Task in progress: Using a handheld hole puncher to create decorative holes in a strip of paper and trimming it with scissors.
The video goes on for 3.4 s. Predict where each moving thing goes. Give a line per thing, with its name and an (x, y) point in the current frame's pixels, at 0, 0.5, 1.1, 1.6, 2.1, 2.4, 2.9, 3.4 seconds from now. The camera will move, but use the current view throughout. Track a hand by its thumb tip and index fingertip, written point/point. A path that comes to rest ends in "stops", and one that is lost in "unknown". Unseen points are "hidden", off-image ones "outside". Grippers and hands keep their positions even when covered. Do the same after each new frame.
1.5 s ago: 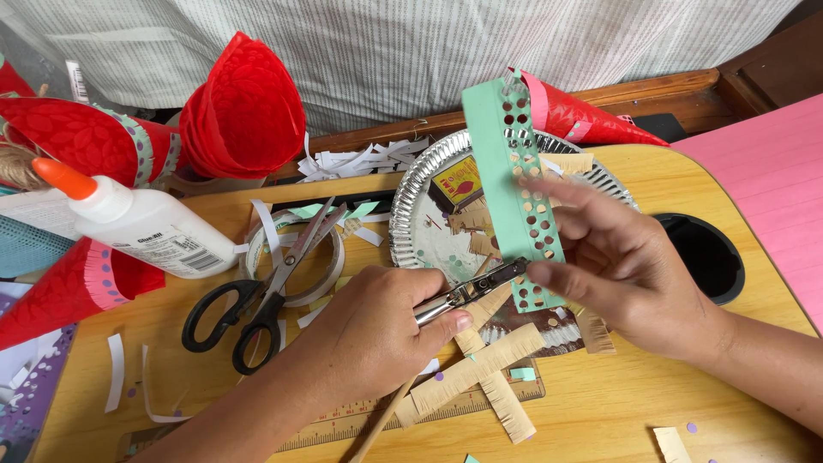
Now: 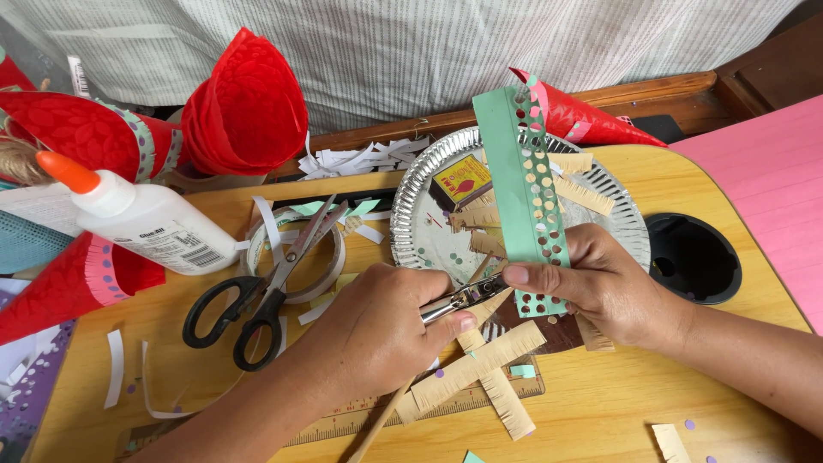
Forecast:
mint green perforated paper strip: (522, 199) (522, 197) (521, 196) (523, 205) (515, 216) (508, 221) stops
left hand: (470, 318)/(409, 325) (468, 315)/(407, 321) (458, 318)/(405, 326) (449, 321)/(414, 335) (451, 319)/(414, 332) (448, 319)/(414, 332) (469, 321)/(415, 329) (470, 321)/(415, 326)
right hand: (508, 275)/(569, 296) (507, 271)/(565, 297) (540, 286)/(505, 223) (543, 291)/(505, 231) (534, 293)/(495, 239) (527, 294)/(486, 242) stops

